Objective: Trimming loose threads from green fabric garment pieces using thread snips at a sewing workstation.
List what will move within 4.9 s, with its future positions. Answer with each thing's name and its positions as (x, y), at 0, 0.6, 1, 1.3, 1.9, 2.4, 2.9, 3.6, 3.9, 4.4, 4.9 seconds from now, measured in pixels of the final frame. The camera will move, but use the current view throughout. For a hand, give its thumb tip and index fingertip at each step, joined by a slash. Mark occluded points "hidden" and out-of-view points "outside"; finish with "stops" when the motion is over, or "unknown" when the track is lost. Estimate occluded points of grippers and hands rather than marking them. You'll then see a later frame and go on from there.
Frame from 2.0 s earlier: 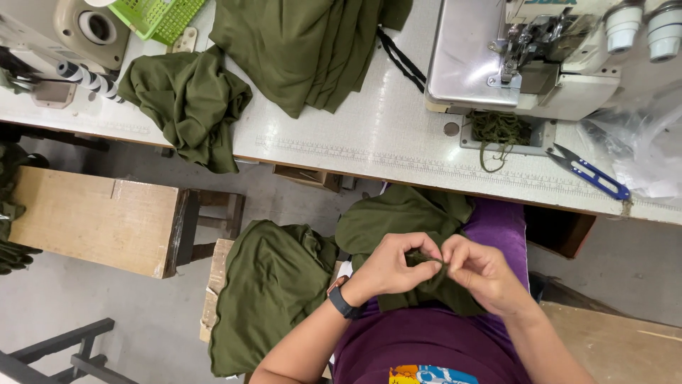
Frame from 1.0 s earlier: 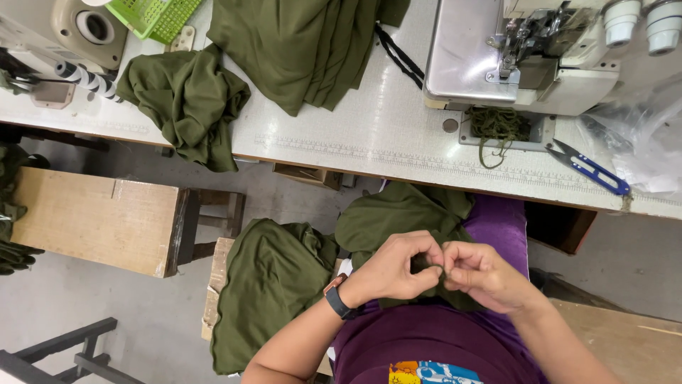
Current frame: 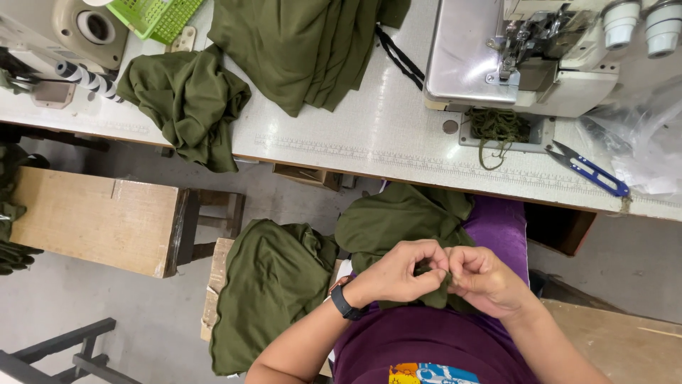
olive green garment: (410, 233) (413, 227) (410, 228) (410, 231) (409, 235) (413, 229) (415, 234) (429, 251) stops
left hand: (441, 273)/(443, 275) (443, 270)/(443, 256) (433, 250)/(437, 250) (436, 249)/(437, 253) (434, 254)/(436, 254) (442, 256)/(443, 253) (461, 259)/(461, 259) (438, 244)/(439, 235) (434, 242)/(434, 233) (432, 233)/(433, 226) (431, 231)/(430, 226)
right hand: (453, 279)/(463, 280) (462, 257)/(466, 259) (451, 247)/(447, 242) (451, 257)/(448, 251) (454, 254)/(450, 246) (480, 234)/(478, 231) (479, 263)/(483, 254) (486, 264)/(474, 257) (443, 249)/(438, 247) (447, 237)/(445, 233) (450, 229)/(448, 235)

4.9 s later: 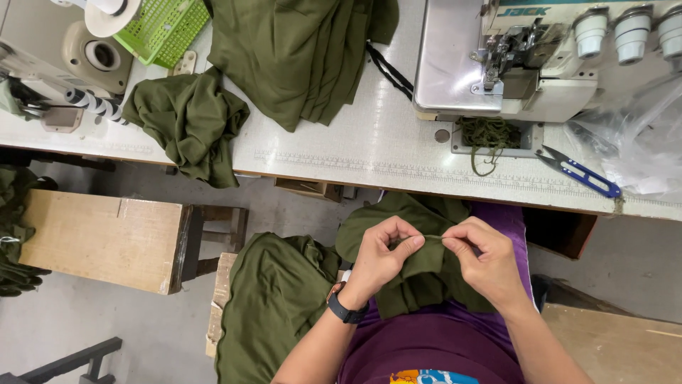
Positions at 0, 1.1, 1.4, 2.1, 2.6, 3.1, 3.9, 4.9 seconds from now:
blue thread snips: (581, 173) (552, 199) (451, 284) (459, 265) (459, 263) (456, 259) (457, 258) (452, 267)
left hand: (424, 238)/(423, 233) (416, 238)/(411, 241) (416, 228)/(412, 233) (424, 235)/(419, 238) (424, 235)/(418, 240) (432, 240)/(435, 233) (436, 245)/(437, 234) (437, 247)/(439, 245)
right hand: (442, 236)/(441, 241) (559, 197)/(554, 198) (439, 276)/(439, 285) (445, 263)/(443, 247) (444, 264)/(444, 246) (445, 259)/(443, 247) (446, 256)/(443, 245) (446, 246)/(442, 255)

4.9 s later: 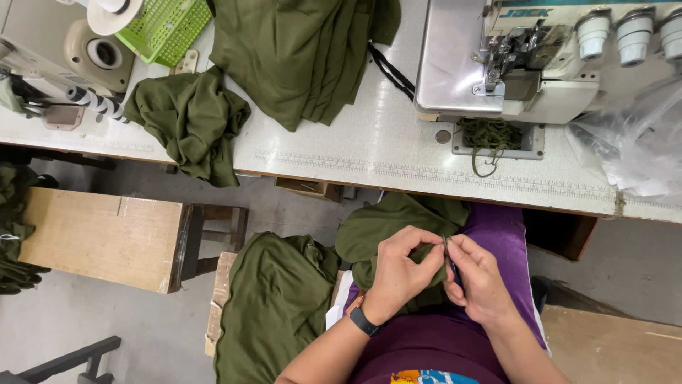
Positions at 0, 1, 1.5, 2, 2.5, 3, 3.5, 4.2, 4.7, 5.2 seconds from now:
olive green garment: (419, 253) (429, 266) (420, 256) (415, 256) (420, 258) (411, 244) (411, 247) (412, 246) stops
blue thread snips: (453, 267) (477, 255) (467, 261) (481, 267) (484, 272) (487, 277) (486, 283) (475, 282) (489, 277) (493, 270)
left hand: (438, 246)/(441, 245) (436, 244)/(436, 244) (432, 258)/(438, 247) (435, 261)/(431, 257) (428, 261)/(429, 258) (442, 281)/(442, 287) (444, 295)/(443, 299) (440, 288)/(435, 290) (446, 285)/(450, 288) (439, 272)/(439, 276)
right hand: (447, 246)/(443, 255) (446, 254)/(446, 243) (442, 260)/(446, 271) (460, 271)/(459, 270) (447, 265)/(437, 268) (464, 287)/(458, 294) (461, 295)/(457, 305) (467, 291)/(469, 297) (468, 287)/(463, 297) (478, 267)/(480, 279)

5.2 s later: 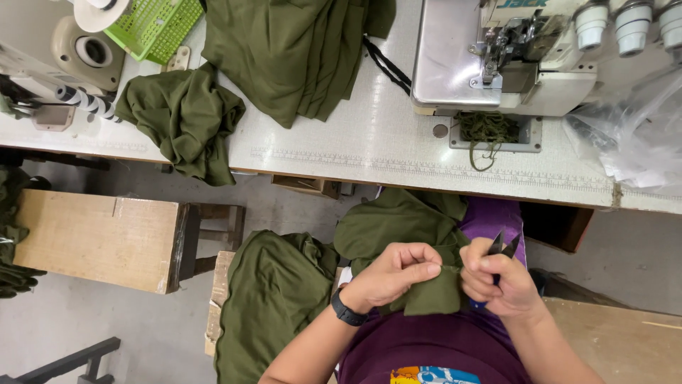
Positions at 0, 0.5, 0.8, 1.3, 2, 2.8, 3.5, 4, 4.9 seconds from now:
olive green garment: (410, 238) (419, 254) (425, 257) (416, 250) (420, 253) (419, 249) (416, 253) (421, 251) (413, 252)
blue thread snips: (492, 265) (481, 255) (481, 248) (488, 243) (476, 244) (547, 245) hidden hidden (468, 254)
left hand: (438, 268)/(438, 272) (433, 254)/(434, 245) (433, 248)/(435, 243) (427, 261)/(419, 251) (443, 277)/(430, 238) (427, 264)/(420, 239) (409, 232)/(415, 222) (411, 229)/(417, 218) (427, 231)/(403, 227)
right hand: (477, 261)/(479, 274) (462, 236)/(455, 236) (463, 227)/(456, 227) (459, 239)/(455, 231) (444, 244)/(443, 245) (517, 230)/(509, 230) (442, 247)/(434, 237) (462, 248)/(444, 238) (440, 252)/(441, 246)

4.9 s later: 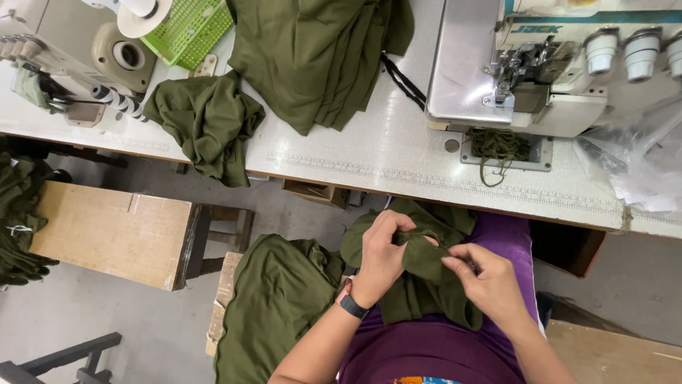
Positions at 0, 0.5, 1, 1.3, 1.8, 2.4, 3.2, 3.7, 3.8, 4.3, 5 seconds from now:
olive green garment: (420, 260) (427, 259) (428, 264) (428, 264) (431, 268) (423, 260) (432, 272) (428, 268) (429, 266) (428, 271) (422, 253)
blue thread snips: (474, 267) (519, 264) (518, 275) (521, 274) (476, 268) (475, 260) (483, 259) (486, 261) (487, 282) (469, 284) (471, 284)
left hand: (434, 240)/(411, 234) (442, 270)/(432, 249) (420, 242)/(419, 245) (418, 242)/(420, 244) (433, 247)/(431, 258) (442, 254)/(440, 254) (439, 254)/(436, 259) (432, 246)/(432, 251) (431, 244)/(432, 249) (439, 249)/(439, 253) (443, 252)/(442, 257)
right hand: (447, 263)/(447, 257) (498, 249)/(498, 251) (496, 259)/(496, 263) (500, 258)/(501, 263) (453, 262)/(445, 253) (451, 257)/(450, 261) (452, 257)/(447, 247) (501, 254)/(461, 253) (499, 247)/(455, 272) (458, 253)/(437, 284) (457, 250)/(440, 283)

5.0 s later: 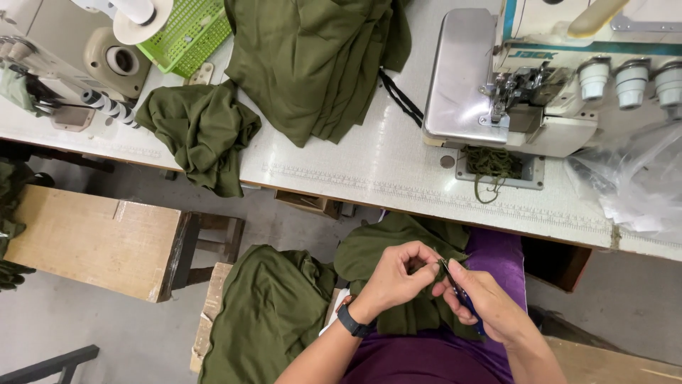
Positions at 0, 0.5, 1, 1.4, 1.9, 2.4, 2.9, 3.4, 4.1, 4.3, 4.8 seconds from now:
olive green garment: (416, 267) (413, 268) (427, 286) (426, 283) (421, 279) (418, 278) (421, 279) (423, 280) (427, 280) (426, 281) (428, 295)
blue thread snips: (464, 298) (477, 296) (468, 278) (467, 272) (478, 255) (466, 268) (494, 264) (504, 263) (516, 271) (519, 275) (520, 291)
left hand: (436, 265)/(435, 270) (433, 267)/(432, 272) (432, 267)/(429, 272) (430, 270)/(431, 271) (421, 257)/(423, 257) (401, 249)/(407, 242) (404, 253)/(408, 247) (415, 260)/(412, 255) (421, 267)/(422, 271) (419, 270)/(416, 276) (421, 289)/(424, 291)
right hand: (449, 264)/(433, 296) (470, 256)/(457, 288) (445, 270)/(443, 271) (441, 262)/(441, 266) (454, 252)/(449, 248) (439, 274)/(444, 256) (469, 262)/(471, 261) (474, 262)/(477, 260) (484, 264)/(487, 261) (487, 268)/(490, 271) (489, 285)/(493, 287)

